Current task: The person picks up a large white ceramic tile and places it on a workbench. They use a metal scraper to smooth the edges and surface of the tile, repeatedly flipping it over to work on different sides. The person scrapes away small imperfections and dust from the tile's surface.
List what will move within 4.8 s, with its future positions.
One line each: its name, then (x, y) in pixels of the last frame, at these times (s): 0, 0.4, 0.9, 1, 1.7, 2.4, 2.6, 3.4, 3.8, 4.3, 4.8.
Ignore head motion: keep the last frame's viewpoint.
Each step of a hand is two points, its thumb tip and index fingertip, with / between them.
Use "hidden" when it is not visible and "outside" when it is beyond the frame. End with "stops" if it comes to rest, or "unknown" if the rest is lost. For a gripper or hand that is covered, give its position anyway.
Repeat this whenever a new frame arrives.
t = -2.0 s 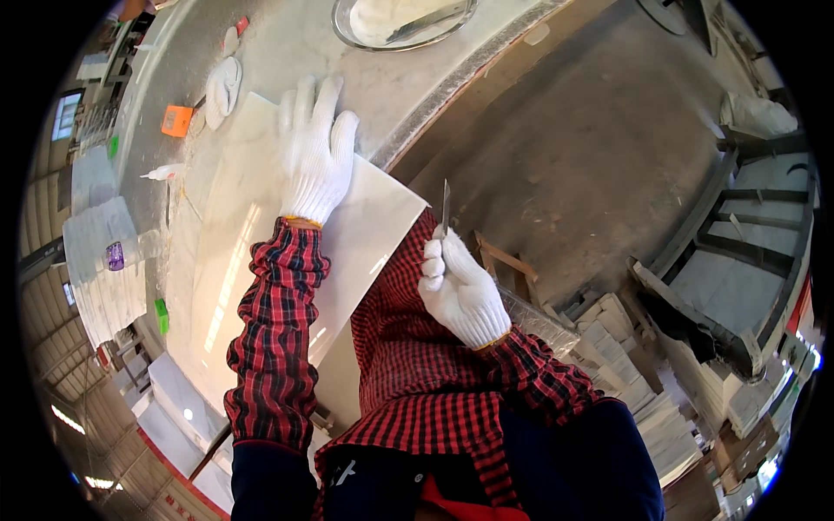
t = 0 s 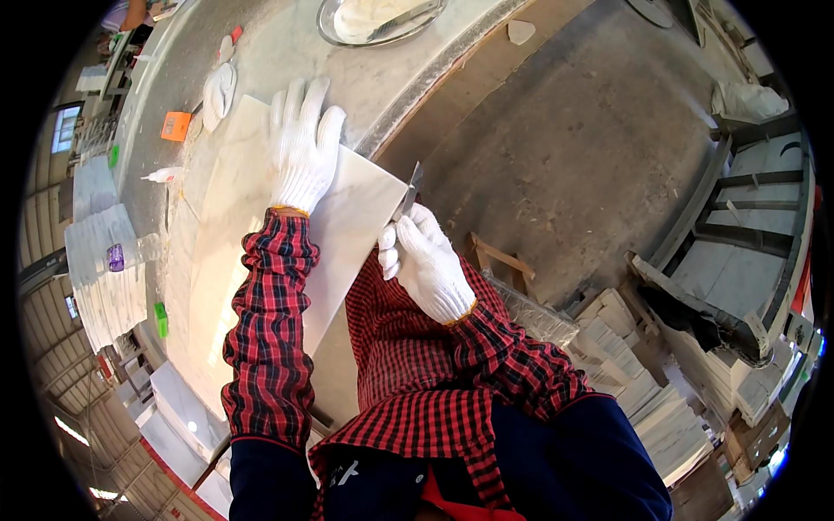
large white marble-patterned tile: (267, 247) (266, 249) (269, 249) (277, 247) (270, 247) (269, 259) (275, 261) (254, 260) (264, 251) (267, 255) (257, 263)
flat metal scraper blade: (412, 190) (422, 186) (417, 185) (420, 183) (435, 178) (423, 213) (420, 213) (454, 152) (474, 137) (487, 133) (402, 165)
left hand: (335, 113)/(325, 83) (334, 114)/(324, 83) (338, 111)/(325, 81) (339, 110)/(325, 81) (341, 109)/(327, 84) (339, 106)/(323, 85) (346, 102)/(328, 81) (348, 135)/(318, 109) (340, 308)/(301, 270) (298, 337)/(288, 304) (385, 232)/(355, 178)
right hand: (405, 216)/(393, 215) (416, 210)/(404, 206) (416, 206)/(400, 202) (417, 205)/(402, 200) (429, 203)/(414, 199) (427, 227)/(411, 235) (425, 225)/(411, 229) (457, 179)/(448, 180) (502, 125)/(481, 154) (480, 152)/(499, 147) (413, 154)/(421, 151)

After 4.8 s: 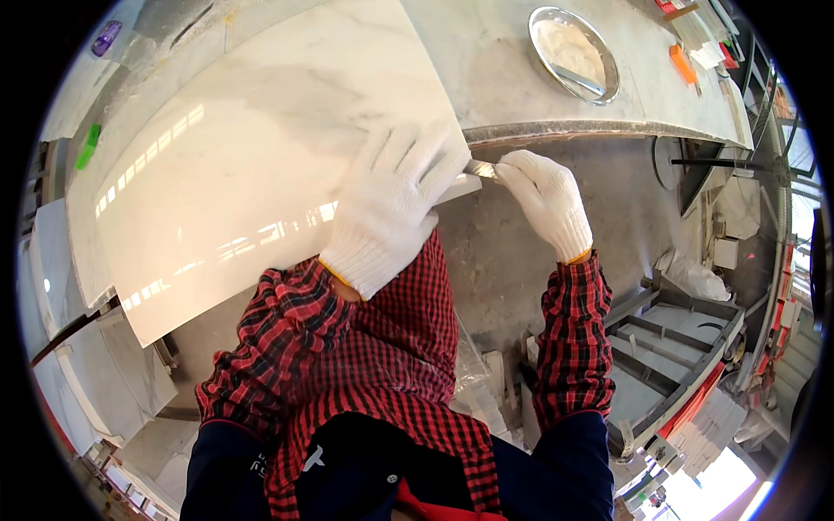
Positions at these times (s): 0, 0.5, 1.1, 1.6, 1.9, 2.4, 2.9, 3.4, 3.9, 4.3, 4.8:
large white marble-patterned tile: (267, 150) (278, 151) (277, 151) (275, 152) (273, 154) (274, 146) (266, 152) (266, 152) (280, 148) (285, 155) (272, 154)
flat metal scraper blade: (483, 169) (476, 179) (474, 185) (475, 174) (465, 176) (518, 271) (521, 257) (567, 199) (602, 87) stops
left hand: (432, 213)/(457, 153) (423, 198)/(453, 157) (418, 200)/(453, 158) (411, 191)/(451, 135) (409, 192)/(446, 136) (427, 203)/(475, 160) (413, 297)/(439, 295) (276, 333)/(286, 316) (137, 292)/(116, 283) (134, 299)/(132, 296) (139, 313)/(137, 307)
right hand: (505, 171)/(504, 171) (498, 181)/(501, 184) (496, 192)/(496, 193) (501, 175)/(501, 176) (493, 179)/(491, 179) (523, 268)/(520, 282) (506, 280)/(526, 268) (565, 206)/(591, 228) (628, 119)/(627, 91) (521, 208)/(538, 191) (321, 202)/(314, 211)

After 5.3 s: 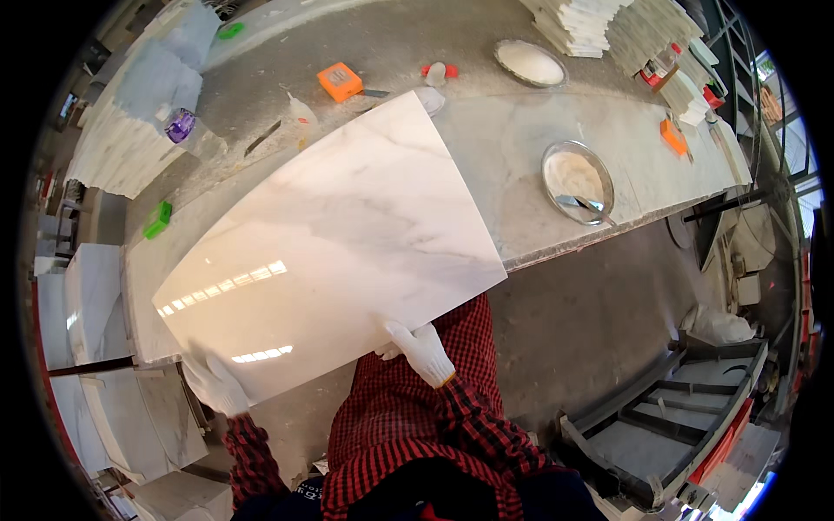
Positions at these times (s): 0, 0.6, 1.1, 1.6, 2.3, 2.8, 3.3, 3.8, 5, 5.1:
large white marble-patterned tile: (336, 254) (349, 232) (290, 237) (317, 292) (329, 283) (326, 288) (342, 272) (326, 282) stops
flat metal scraper blade: (594, 210) (594, 210) (594, 210) (594, 210) (594, 210) (594, 210) (594, 210) (594, 210) (589, 193) (588, 188)
left hand: (207, 353)/(183, 349) (253, 194)/(242, 211) (187, 325)/(199, 307) (252, 363)/(266, 354) (260, 340)/(253, 328) (183, 336)/(128, 315) (378, 227)/(427, 145) (375, 218)/(426, 136) (350, 237)/(391, 142) (351, 237)/(391, 140)
right hand: (387, 322)/(380, 324) (385, 313)/(379, 316) (364, 299)/(371, 267) (369, 297)/(369, 284) (383, 282)/(381, 270) (386, 285)/(385, 273) (379, 283)/(379, 266) (481, 265)/(488, 244) (604, 204)/(604, 202) (604, 199)/(602, 197)

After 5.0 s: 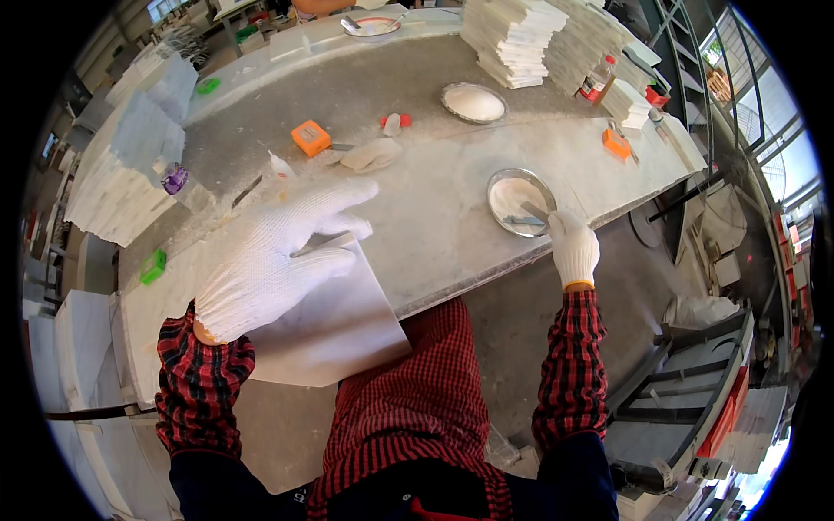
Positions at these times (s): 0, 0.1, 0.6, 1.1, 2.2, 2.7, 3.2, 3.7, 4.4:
large white marble-patterned tile: (313, 317) (314, 317) (313, 319) (291, 328) stops
flat metal scraper blade: (537, 212) (535, 208) (532, 212) (472, 230) (408, 253) (405, 255) (401, 255) (412, 250) (406, 246)
left hand: (336, 261)/(361, 191) (337, 262)/(361, 190) (344, 258)/(366, 195) (348, 258)/(377, 194) (348, 261)/(383, 198) (351, 261)/(386, 194) (352, 259)/(384, 196) (351, 256)/(387, 196) (345, 259)/(385, 174)
right hand: (552, 219)/(553, 217) (551, 214)/(550, 214) (547, 218)/(542, 222) (510, 243)/(496, 234) (451, 276)/(442, 254) (440, 291)/(438, 267) (442, 293)/(435, 269) (455, 285)/(448, 260) (447, 262)/(436, 245)

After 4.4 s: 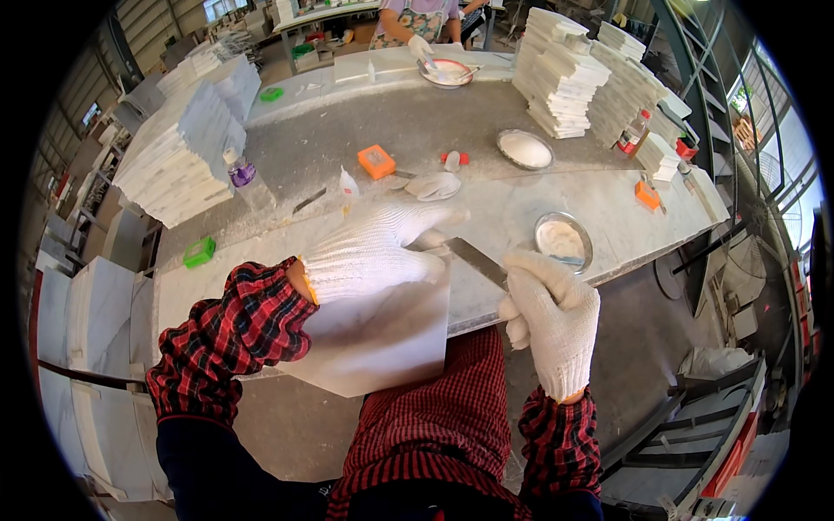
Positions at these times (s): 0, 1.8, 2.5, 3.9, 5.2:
flat metal scraper blade: (478, 262) (572, 259) stops
small white squeeze bottle of glue: (348, 184) (348, 184) (383, 173) (499, 247) (493, 243)
left hand: (427, 265)/(470, 199) (452, 261)/(471, 218) (449, 280)/(464, 231) (441, 268)/(448, 232) (438, 279)/(451, 215)
right hand: (516, 274)/(506, 262) (462, 204)/(464, 194) (394, 195)/(394, 179) (531, 245)/(517, 248) (529, 243)/(520, 246)

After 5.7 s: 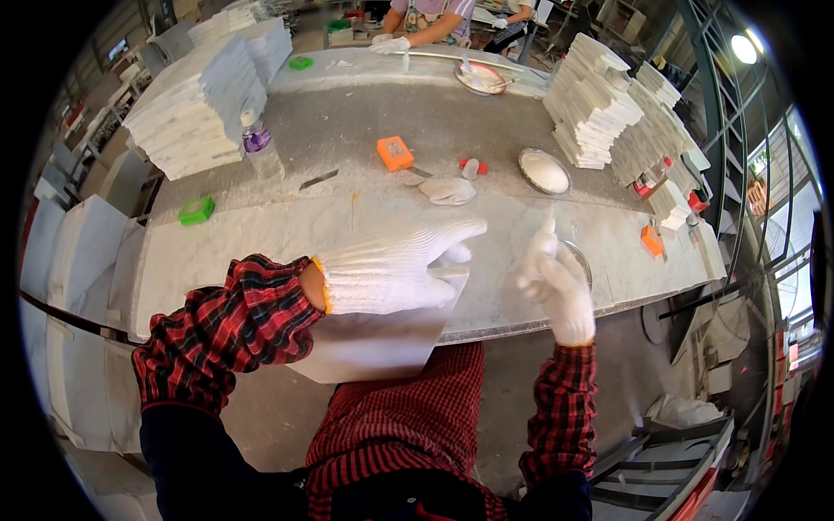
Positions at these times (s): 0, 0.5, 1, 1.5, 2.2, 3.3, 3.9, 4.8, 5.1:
large white marble-patterned tile: (369, 323) (366, 325) (373, 324) (379, 326) (387, 321) (384, 322) (367, 325) stops
flat metal scraper blade: (570, 291) (570, 291) (570, 291) (570, 293) (561, 292) (565, 279) (517, 270) (505, 276) (501, 276)
small white squeeze bottle of glue: (543, 245) (488, 212) stops
left hand: (450, 282)/(474, 231) (435, 293)/(470, 230) (431, 294)/(469, 233) (432, 291)/(470, 229) (429, 294)/(471, 231) (436, 289)/(468, 234) (439, 289)/(483, 226) (448, 295)/(469, 234) (446, 282)/(488, 228)
right hand: (548, 258)/(527, 254) (482, 206)/(488, 209) (528, 269)/(547, 252) (569, 297)/(581, 291) (571, 298)/(575, 298) (584, 292)/(578, 291) (560, 283)/(546, 281) (552, 286)/(541, 284) (549, 286)/(538, 284)

